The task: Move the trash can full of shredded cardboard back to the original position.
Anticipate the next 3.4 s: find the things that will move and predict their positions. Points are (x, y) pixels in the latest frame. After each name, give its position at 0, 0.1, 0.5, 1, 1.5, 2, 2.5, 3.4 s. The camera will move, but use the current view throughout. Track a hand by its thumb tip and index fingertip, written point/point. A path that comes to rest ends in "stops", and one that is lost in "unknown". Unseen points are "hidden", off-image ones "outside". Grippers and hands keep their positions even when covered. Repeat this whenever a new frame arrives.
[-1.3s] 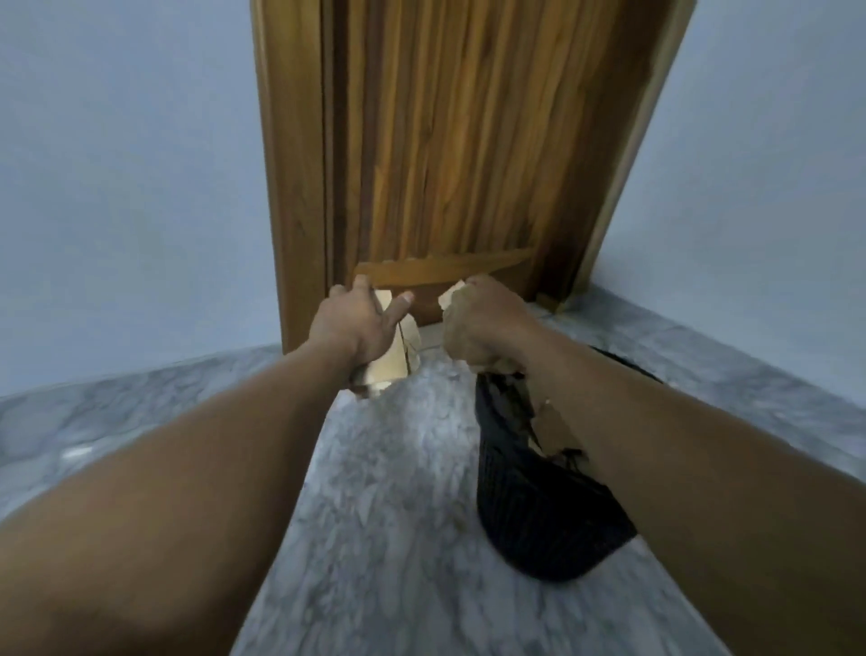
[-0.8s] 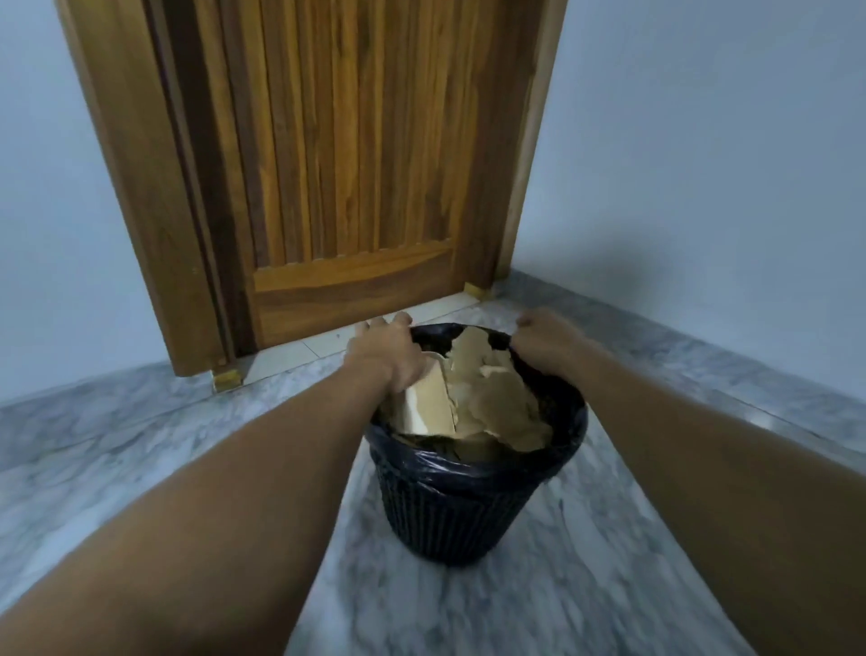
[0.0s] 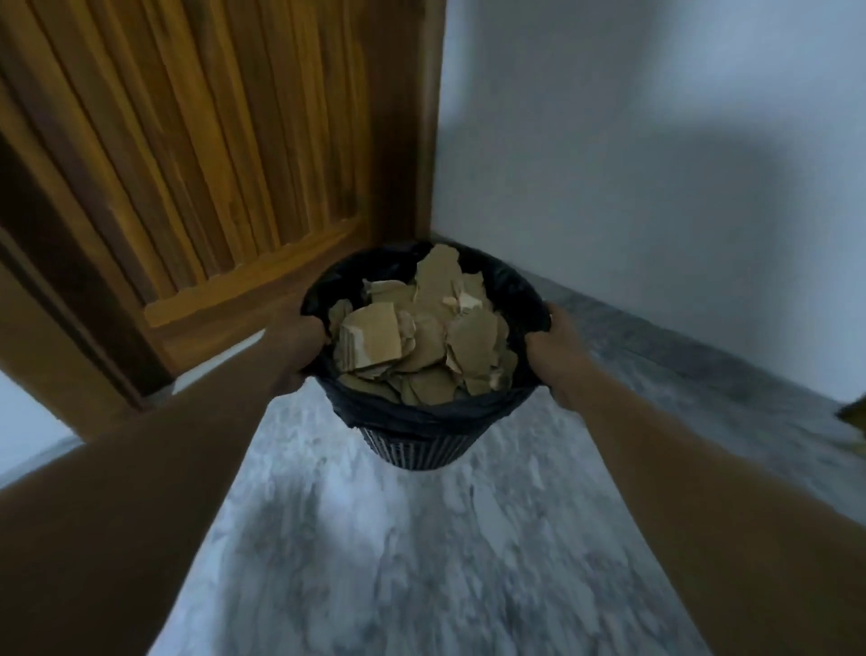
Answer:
black trash can with liner: (425, 365) (456, 333) outside hidden hidden hidden hidden hidden
stack of torn cardboard pieces: (372, 338) (413, 278) outside hidden hidden hidden hidden hidden
small cardboard scraps: (467, 295) (529, 228) outside hidden hidden hidden hidden hidden
left hand: (328, 335)/(338, 302) (364, 273)/(368, 234) outside unknown
right hand: (528, 337)/(524, 313) (598, 284)/(588, 261) outside unknown

